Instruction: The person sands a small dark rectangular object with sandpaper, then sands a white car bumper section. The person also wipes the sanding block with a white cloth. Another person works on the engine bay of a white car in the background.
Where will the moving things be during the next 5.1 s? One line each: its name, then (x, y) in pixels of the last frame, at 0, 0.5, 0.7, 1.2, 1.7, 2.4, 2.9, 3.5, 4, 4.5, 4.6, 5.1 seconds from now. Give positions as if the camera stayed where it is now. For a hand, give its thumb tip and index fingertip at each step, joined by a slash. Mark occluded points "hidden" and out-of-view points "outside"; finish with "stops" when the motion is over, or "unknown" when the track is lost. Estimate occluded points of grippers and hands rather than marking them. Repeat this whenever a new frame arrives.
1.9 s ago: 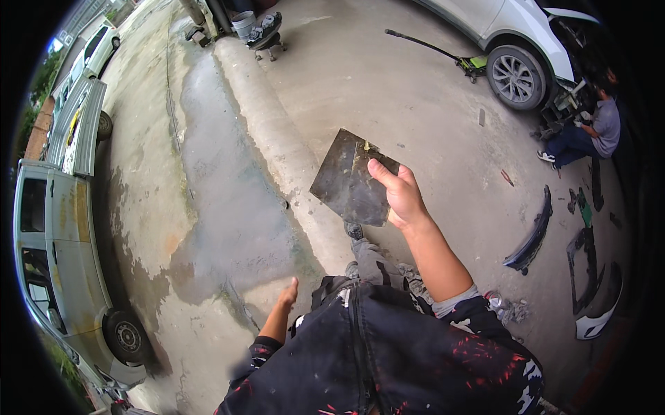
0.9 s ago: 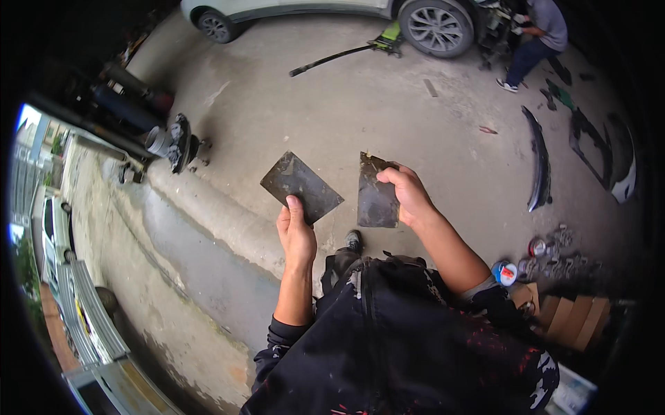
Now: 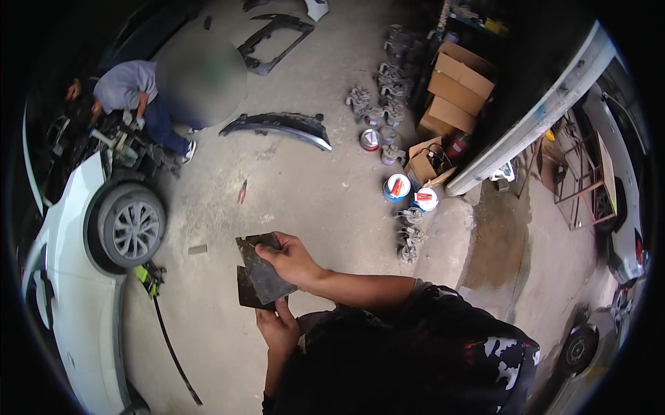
putty-stained metal scraper plate: (266, 267) (326, 107) (326, 70) (330, 48) (344, 43) (336, 17) (357, 8) outside outside outside stops
dark metal scraper plate: (251, 292) (277, 140) (302, 102) (314, 50) (328, 33) (329, 15) (352, 7) outside outside hidden hidden hidden
left hand: (283, 296)/(278, 287) (274, 146)/(276, 143) (299, 97)/(298, 97) (312, 49)/(310, 51) (325, 31)/(324, 32) (328, 15)/(330, 17) (306, 44)/(301, 45) (330, 13)/(328, 15) outside outside outside outside
right hand: (257, 245)/(255, 248) (337, 101)/(332, 98) (336, 68)/(328, 68) (331, 54)/(332, 49) (342, 43)/(342, 44) (332, 17)/(331, 20) (353, 8)/(353, 11) outside outside outside outside outside

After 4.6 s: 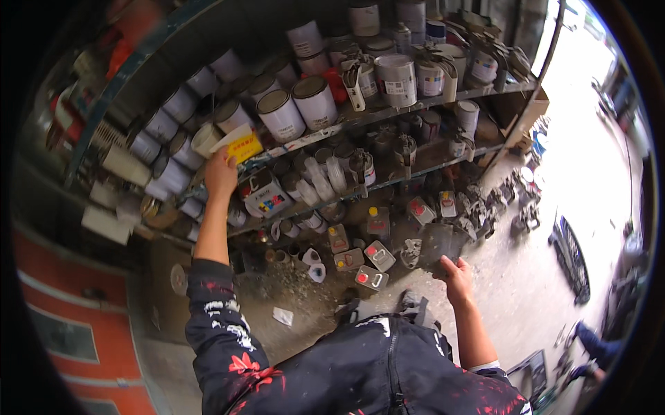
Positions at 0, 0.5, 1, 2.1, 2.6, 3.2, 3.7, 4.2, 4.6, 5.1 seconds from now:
putty-stained metal scraper plate: (442, 249) (399, 285) (401, 286) (412, 261) (455, 313) (507, 380) (537, 374) (581, 274) (593, 281) (618, 272)
dark metal scraper plate: hidden hidden hidden hidden hidden hidden hidden (564, 332) (573, 307) (609, 285)
white wiping cloth: (235, 136) (237, 116) (223, 145) (271, 152) (441, 310) (515, 354) (535, 363) (568, 274) (581, 282) (609, 267)
left hand: (236, 159)/(228, 149) (230, 122)/(229, 121) (223, 140)/(226, 137) (264, 151)/(264, 130) (430, 319)/(450, 306) (545, 342)/(526, 346) (561, 351)/(550, 348) (580, 256)/(576, 264) (591, 266)/(589, 270) (617, 252)/(613, 258)
right hand: (443, 257)/(440, 257) (398, 295)/(397, 293) (399, 295)/(398, 294) (401, 270)/(399, 270) (422, 319)/(422, 311) (490, 389)/(488, 385) (525, 380)/(520, 378) (559, 338)/(562, 332) (588, 296)/(582, 290) (618, 281)/(612, 283)

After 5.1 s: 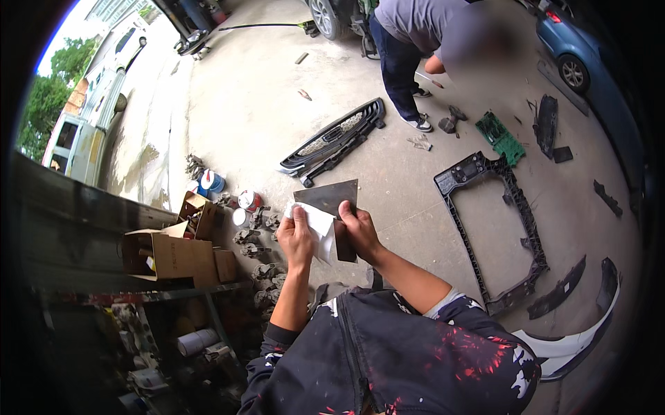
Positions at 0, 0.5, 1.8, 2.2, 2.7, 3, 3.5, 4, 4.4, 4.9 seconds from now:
putty-stained metal scraper plate: (327, 200) (341, 171) (303, 173) (331, 113) (341, 110) (340, 114) (289, 150) (307, 161) (299, 157) (310, 173)
dark metal scraper plate: (345, 243) (346, 220) (315, 214) (313, 146) (318, 144) (314, 142) (355, 138) (330, 198) (335, 205) (329, 206)
white wiping cloth: (317, 227) (333, 169) (292, 157) (312, 171) (311, 182) (325, 167) (287, 154) (302, 154) (258, 132) (298, 144)
left hand: (294, 209)/(305, 215) (331, 148)/(337, 153) (278, 123)/(296, 143) (270, 150)/(301, 139) (294, 182)/(308, 163) (317, 169)/(318, 161) (283, 155)/(290, 146) (296, 155)/(301, 149) (256, 136)/(265, 134) (297, 166)/(301, 151)
right hand: (343, 202)/(344, 226) (335, 180)/(332, 186) (304, 165)/(322, 187) (340, 115)/(337, 141) (346, 113)/(344, 137) (338, 120)/(339, 147) (362, 130)/(361, 124) (315, 159)/(311, 169) (318, 164)/(318, 180) (307, 167)/(313, 183)

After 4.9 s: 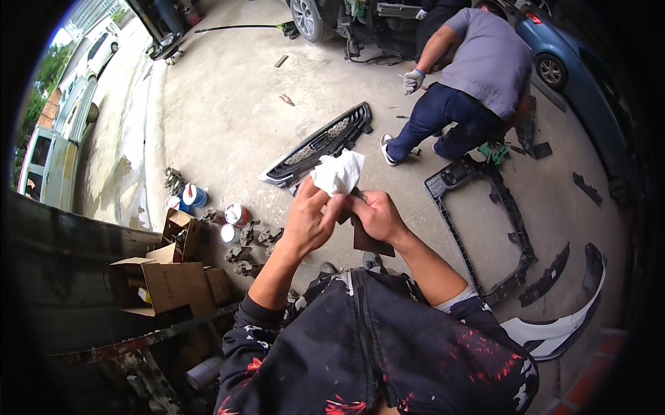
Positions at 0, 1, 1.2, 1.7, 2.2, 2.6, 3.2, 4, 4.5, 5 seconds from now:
putty-stained metal scraper plate: (348, 203) (340, 193) (344, 219) (331, 209) (343, 191) (346, 224) (346, 217) (341, 184) (349, 206) (326, 197)
dark metal scraper plate: (372, 238) (380, 239) (381, 240) (388, 239) (374, 241) (379, 241) (392, 250) (372, 239) (381, 243) (383, 237)
white wiping cloth: (338, 172) (307, 168) (351, 184) (313, 166) (322, 160) (354, 179) (332, 159) (294, 162) (344, 165) (325, 157)
left hand: (339, 198)/(341, 180) (301, 180)/(307, 169) (330, 197)/(342, 184) (312, 186)/(322, 169) (328, 170)/(325, 156) (339, 187)/(340, 168) (330, 173)/(330, 159) (298, 163)/(296, 162) (346, 178)/(338, 171) (315, 162)/(343, 162)
right hand: (346, 197)/(351, 213) (355, 198)/(354, 212) (350, 203)/(349, 212) (351, 209)/(351, 216) (348, 200)/(354, 211) (352, 202)/(354, 213) (354, 218)/(372, 229) (355, 189)/(350, 206) (355, 201)/(359, 218) (353, 193)/(353, 213)

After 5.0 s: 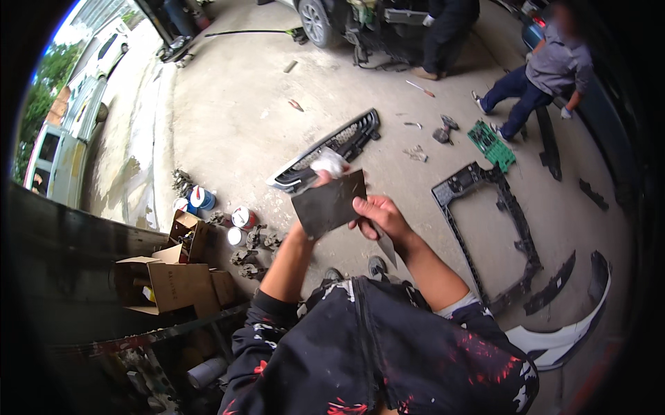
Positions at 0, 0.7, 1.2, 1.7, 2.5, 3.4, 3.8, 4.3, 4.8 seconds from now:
putty-stained metal scraper plate: (329, 203) (341, 193) (342, 177) (343, 191) (363, 174) (351, 234) (347, 216) (349, 207) (375, 172)
dark metal scraper plate: (384, 244) (378, 240) (373, 233) (378, 244) (374, 235) (386, 250) (382, 247) (376, 243) (365, 234)
white wiping cloth: (329, 164) (296, 158) (360, 201) (301, 150) (342, 190) (365, 190) (341, 169) (301, 164) (362, 204)
left hand: (319, 169)/(347, 169) (310, 164)/(307, 158) (355, 218)/(359, 208) (305, 161)/(304, 158) (341, 205)/(339, 195) (343, 196)/(357, 186) (331, 184)/(337, 173) (310, 177)/(307, 173) (362, 222)/(366, 216)
right hand: (355, 200)/(356, 220) (354, 193)/(352, 207) (375, 186)/(360, 203) (364, 193)/(364, 212) (367, 186)/(365, 201) (359, 205)/(361, 213) (354, 201)/(360, 213) (360, 200)/(365, 214) (389, 174)/(381, 187)

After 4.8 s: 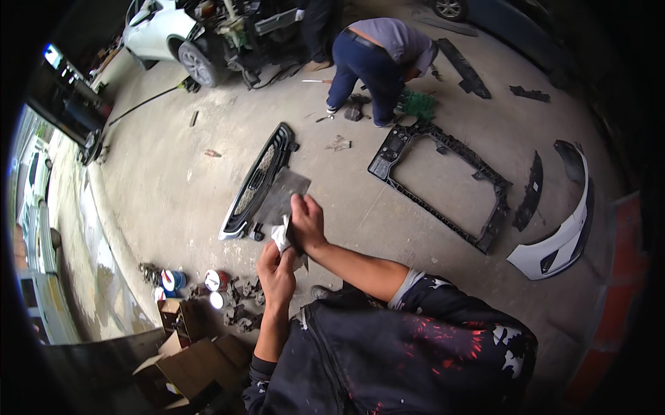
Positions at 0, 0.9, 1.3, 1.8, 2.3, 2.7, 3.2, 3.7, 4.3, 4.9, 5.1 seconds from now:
putty-stained metal scraper plate: (283, 198) (263, 236) (265, 237) (284, 247) (286, 249) (278, 222) (280, 253) (282, 221) (277, 222) (288, 208) (284, 229)
dark metal scraper plate: (301, 258) (326, 188) (317, 228) (308, 272) (324, 274) (326, 259) (331, 247) (318, 242) (316, 247) (333, 232) (335, 235)
white wiping cloth: (282, 236) (238, 245) (241, 249) (272, 233) (257, 219) (253, 235) (262, 243) (270, 231) (258, 231) (225, 225) (249, 225)
left hand: (289, 251)/(291, 244) (245, 242)/(245, 233) (250, 243)/(252, 234) (268, 252)/(266, 243) (257, 235)/(253, 229) (247, 237)/(254, 229) (267, 251)/(269, 245) (271, 248)/(266, 240) (259, 244)/(253, 235) (239, 230)/(238, 221) (268, 237)/(257, 213)
right hand: (295, 194)/(295, 208) (337, 171)/(325, 172) (283, 242)/(281, 251) (282, 249)/(283, 252) (288, 255)/(288, 261) (292, 231)/(304, 245) (288, 234)/(287, 243) (296, 204)/(302, 226) (291, 210)/(299, 231) (311, 199)/(311, 211) (303, 212)/(300, 229)

